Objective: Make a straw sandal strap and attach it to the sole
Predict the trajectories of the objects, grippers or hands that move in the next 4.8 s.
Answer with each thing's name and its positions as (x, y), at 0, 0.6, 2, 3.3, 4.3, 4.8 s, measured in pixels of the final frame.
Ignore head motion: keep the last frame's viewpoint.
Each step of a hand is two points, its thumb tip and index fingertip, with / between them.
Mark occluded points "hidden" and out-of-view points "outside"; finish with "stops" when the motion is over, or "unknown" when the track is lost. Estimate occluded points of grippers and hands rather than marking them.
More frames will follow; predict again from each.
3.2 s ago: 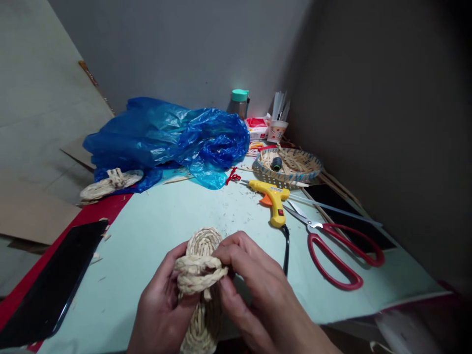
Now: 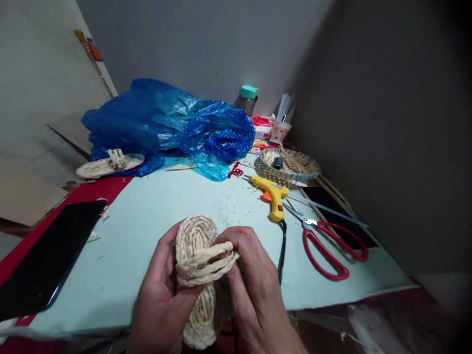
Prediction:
woven straw sandal with loose straps: (201, 280) (208, 266) (219, 263) (221, 262) (224, 265) (217, 262)
left hand: (221, 268)/(188, 224) (194, 241)/(194, 206) (205, 236)/(210, 210) (221, 227)/(214, 254) (228, 217)/(235, 228) (201, 227)/(204, 226)
right hand: (230, 253)/(211, 251) (232, 230)/(211, 207) (248, 242)/(239, 237) (250, 223)/(254, 198) (241, 216)/(239, 214) (246, 216)/(245, 219)

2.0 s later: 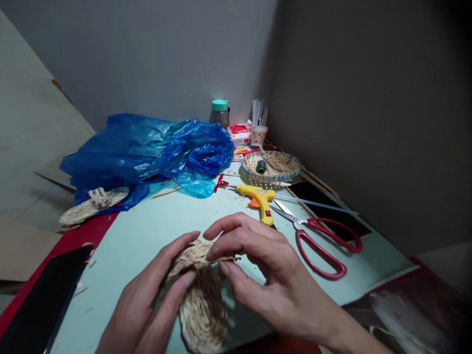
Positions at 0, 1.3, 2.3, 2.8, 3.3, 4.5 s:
left hand: (188, 266)/(192, 236) (199, 256)/(198, 285) (201, 245)/(215, 253) (179, 260)/(186, 256) (183, 258)/(191, 250) (190, 257)/(193, 246)
right hand: (223, 268)/(209, 268) (225, 246)/(223, 220) (214, 242)/(212, 241) (221, 239)/(221, 241) (226, 247)/(221, 249) (205, 259)/(194, 255)

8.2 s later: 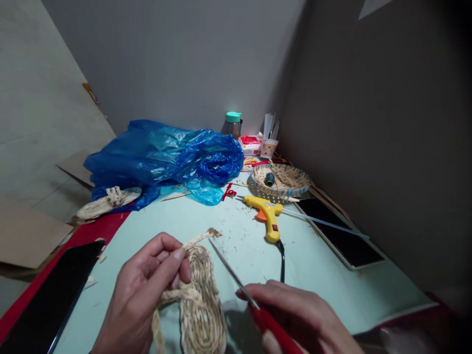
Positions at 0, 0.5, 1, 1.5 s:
woven straw sandal with loose straps: (201, 303) (191, 304) (194, 303) (199, 299)
red-handled scissors: (272, 270) (213, 293) (220, 292) (223, 295)
left hand: (192, 244)/(186, 263) (193, 249)/(192, 265) (202, 252)/(197, 261) (204, 251)/(194, 276)

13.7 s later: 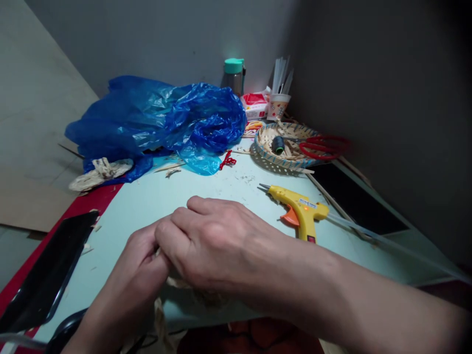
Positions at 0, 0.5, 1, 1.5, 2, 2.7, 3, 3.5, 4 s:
woven straw sandal with loose straps: (198, 289) (194, 261) (209, 270) (209, 264) (215, 269) (217, 276) (210, 287) (216, 304) (220, 326)
right hand: (179, 240)/(177, 251) (206, 246)/(204, 247) (219, 240)/(206, 245) (228, 248)/(215, 249) (232, 250)/(220, 256) (225, 249)/(215, 259) (220, 258)/(202, 265) (232, 307)/(214, 284) (234, 313)/(224, 315)

